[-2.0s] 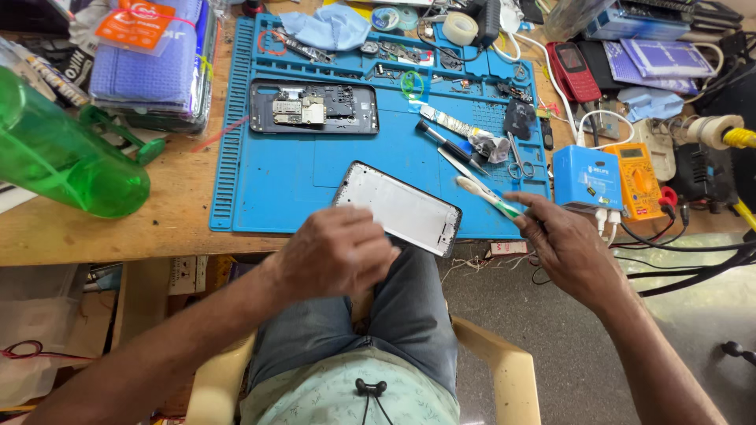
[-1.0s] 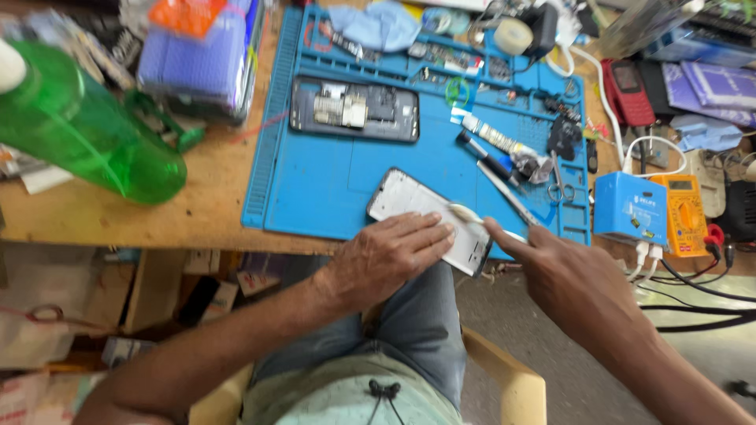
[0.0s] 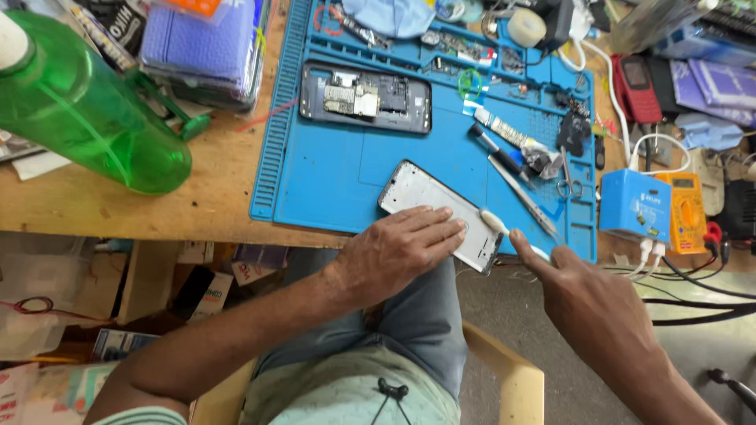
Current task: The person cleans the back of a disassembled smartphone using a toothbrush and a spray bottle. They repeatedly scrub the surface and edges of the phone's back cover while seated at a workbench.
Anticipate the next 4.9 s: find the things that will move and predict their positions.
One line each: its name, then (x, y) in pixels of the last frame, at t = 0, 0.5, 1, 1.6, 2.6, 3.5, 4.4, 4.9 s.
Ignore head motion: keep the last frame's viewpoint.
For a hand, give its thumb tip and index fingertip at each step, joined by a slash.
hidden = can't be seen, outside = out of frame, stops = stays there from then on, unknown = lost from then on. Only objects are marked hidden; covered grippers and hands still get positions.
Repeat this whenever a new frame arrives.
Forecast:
silver phone frame with black rim: (441, 213) (442, 215) (424, 214) (433, 211) (438, 215) (430, 217) (430, 214) (430, 210)
green and white toothbrush: (534, 249) (501, 228) (463, 211) (480, 219) (479, 219) (503, 243) (504, 243) (495, 243)
right hand: (553, 288)/(511, 234) (509, 252)/(467, 200) (481, 240)/(447, 189) (486, 242)/(453, 193) (502, 256)/(466, 200) (540, 279)/(511, 234) (541, 293)/(515, 248) (542, 304)/(512, 250)

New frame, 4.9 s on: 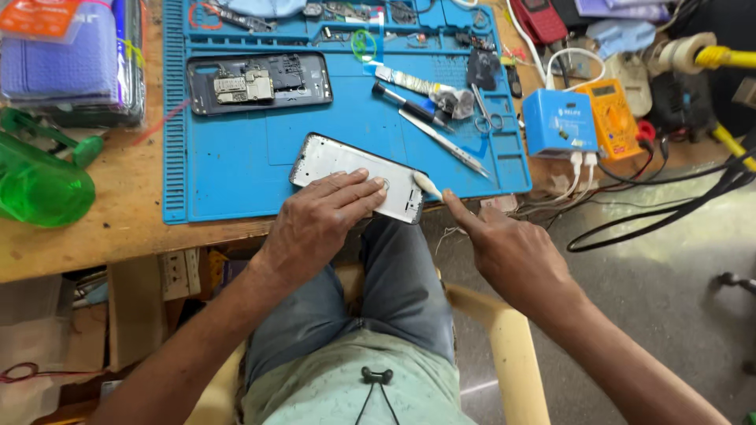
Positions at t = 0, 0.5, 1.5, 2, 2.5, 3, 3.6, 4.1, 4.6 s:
silver phone frame with black rim: (358, 175) (368, 183) (389, 187) (368, 183) (358, 172) (358, 172) (335, 176) stops
green and white toothbrush: (442, 197) (511, 199) (536, 123) stops
long metal tweezers: (444, 144) (444, 144) (550, 127) (544, 152) (499, 198) (479, 201) (358, 148) stops
left hand: (362, 215)/(381, 198) (355, 229)/(340, 218) (374, 242)/(403, 154) (375, 218)/(379, 166) (450, 241)/(454, 243) (295, 220)/(244, 124) (302, 212)/(248, 102) stops
right hand: (492, 246)/(453, 200) (523, 230)/(512, 194) (550, 161)/(557, 113) (554, 203)/(548, 162) (485, 220)/(537, 165) (434, 195)/(438, 178) (323, 155)/(320, 142) (320, 158)/(315, 148) (318, 158)/(316, 149)

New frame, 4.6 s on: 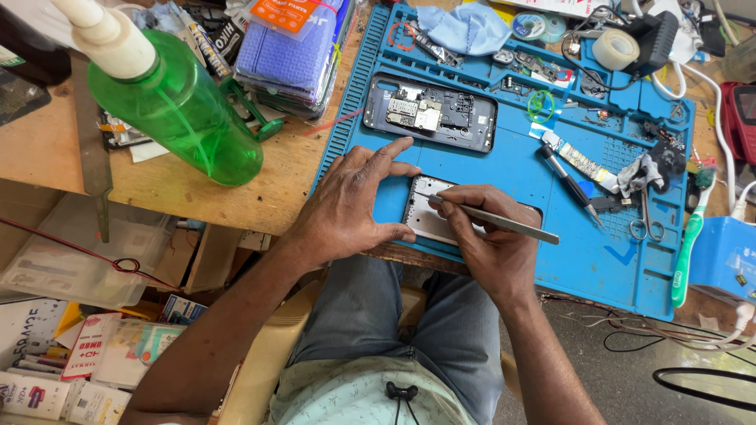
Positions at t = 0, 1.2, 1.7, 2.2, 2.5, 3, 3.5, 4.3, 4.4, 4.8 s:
long metal tweezers: (496, 220) (503, 185) (503, 187) (488, 201) (491, 199) (484, 208) (497, 203) stops
right hand: (446, 203)/(446, 194) (457, 185)/(452, 177) (458, 184)/(453, 173) (445, 195)/(440, 185) (445, 194)/(441, 184) (441, 199)/(436, 189) (450, 195)/(445, 187) stops

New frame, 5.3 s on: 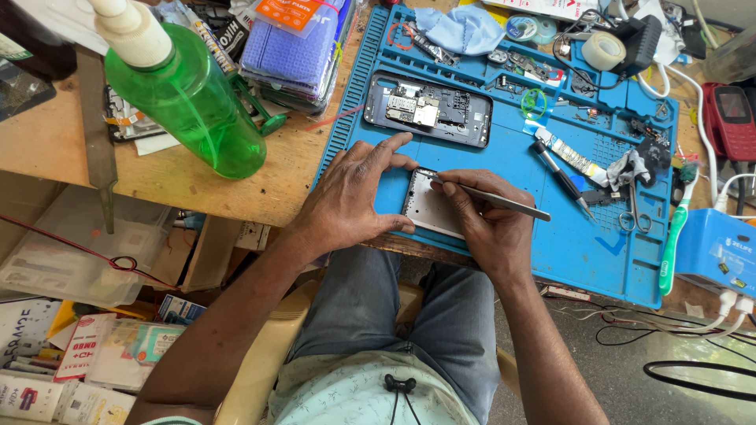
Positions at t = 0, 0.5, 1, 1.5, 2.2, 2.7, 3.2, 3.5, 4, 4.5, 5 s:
silver phone frame with black rim: (444, 209) (475, 212) (475, 208) (474, 209) (475, 209) (476, 208) (475, 209) (446, 211) (444, 212) (439, 210) (437, 213)
long metal tweezers: (489, 197) (442, 248) (447, 242) (453, 234) (455, 230) (451, 232) (456, 229) (473, 211) (483, 198) (476, 189) (464, 156)
left hand: (409, 235)/(406, 133) (408, 232)/(411, 137) (408, 231)/(411, 139) (409, 233)/(410, 142) (409, 232)/(409, 145) (407, 232)/(410, 146) (409, 233)/(408, 150) (411, 234)/(407, 150) (410, 233)/(408, 151) (407, 233)/(405, 157) (408, 235)/(404, 157)
right hand: (446, 189)/(443, 178) (430, 221)/(420, 194) (430, 222)/(421, 195) (429, 212)/(424, 191) (432, 206)/(430, 186) (430, 208)/(428, 188) (431, 205)/(431, 186) (439, 194)/(435, 178) (444, 189)/(440, 178) (438, 179)/(439, 166) (426, 167)/(424, 158)

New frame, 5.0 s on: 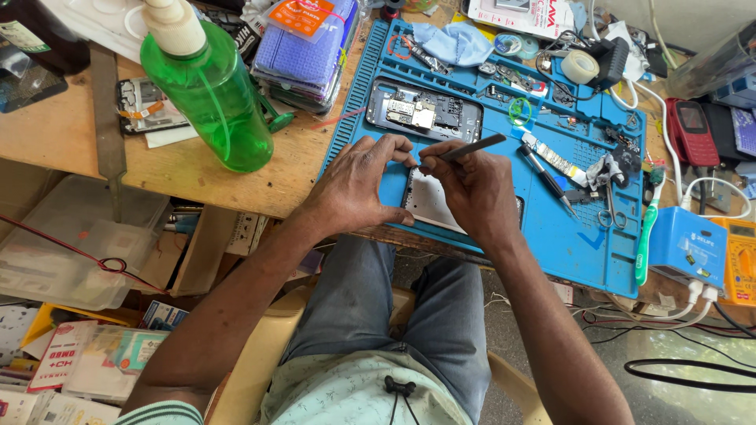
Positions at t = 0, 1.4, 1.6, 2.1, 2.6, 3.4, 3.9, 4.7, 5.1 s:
silver phone frame with black rim: (438, 204) (435, 207) (439, 205) (458, 206) (467, 213) (452, 209) stops
long metal tweezers: (464, 150) (448, 161) (464, 152) (549, 167) (530, 190) (513, 200) (525, 206) (495, 186) (487, 179)
left hand: (410, 226)/(407, 151) (411, 224)/(407, 149) (410, 223)/(408, 150) (409, 221)/(416, 144) (411, 192)/(423, 149) (416, 193)/(421, 180) (415, 191)/(423, 166) (421, 234)/(420, 134) (426, 235)/(427, 133)
right hand: (429, 160)/(426, 152) (419, 170)/(417, 162) (430, 165)/(426, 156) (493, 167)/(491, 159) (515, 208)/(516, 197) (473, 190)/(467, 179) (482, 198)/(480, 186) (452, 182)/(452, 169) (444, 177)/(443, 165)

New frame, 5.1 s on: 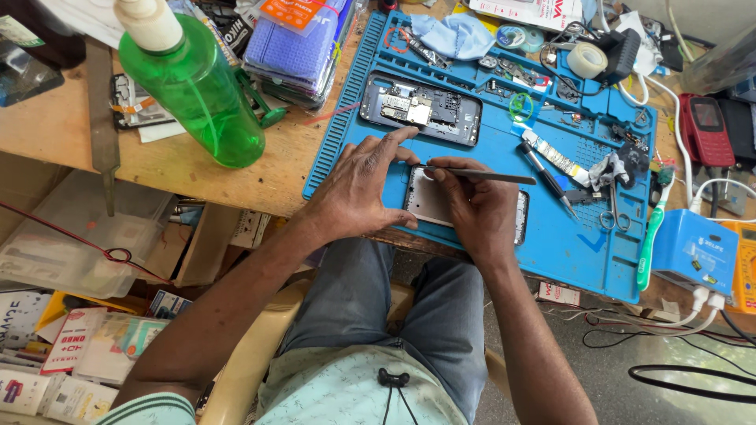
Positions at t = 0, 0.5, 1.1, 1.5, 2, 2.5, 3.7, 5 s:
silver phone frame with black rim: (441, 202) (441, 202) (440, 202) (437, 201) (435, 203) (432, 202) (477, 192) (478, 190)
long metal tweezers: (478, 175) (485, 175) (482, 174) (479, 172) (478, 176) (481, 175) (470, 244) (475, 205)
left hand: (417, 232)/(417, 128) (417, 232)/(413, 125) (415, 232)/(412, 127) (415, 231)/(413, 126) (414, 227)/(413, 133) (409, 227)/(409, 137) (428, 231)/(420, 155) (434, 237)/(421, 155)
right hand: (436, 173)/(435, 160) (440, 174)/(440, 161) (439, 171)/(439, 160) (438, 169)/(438, 159) (436, 167)/(436, 160) (440, 167)/(442, 160) (438, 208)/(438, 193) (436, 187)/(438, 177)

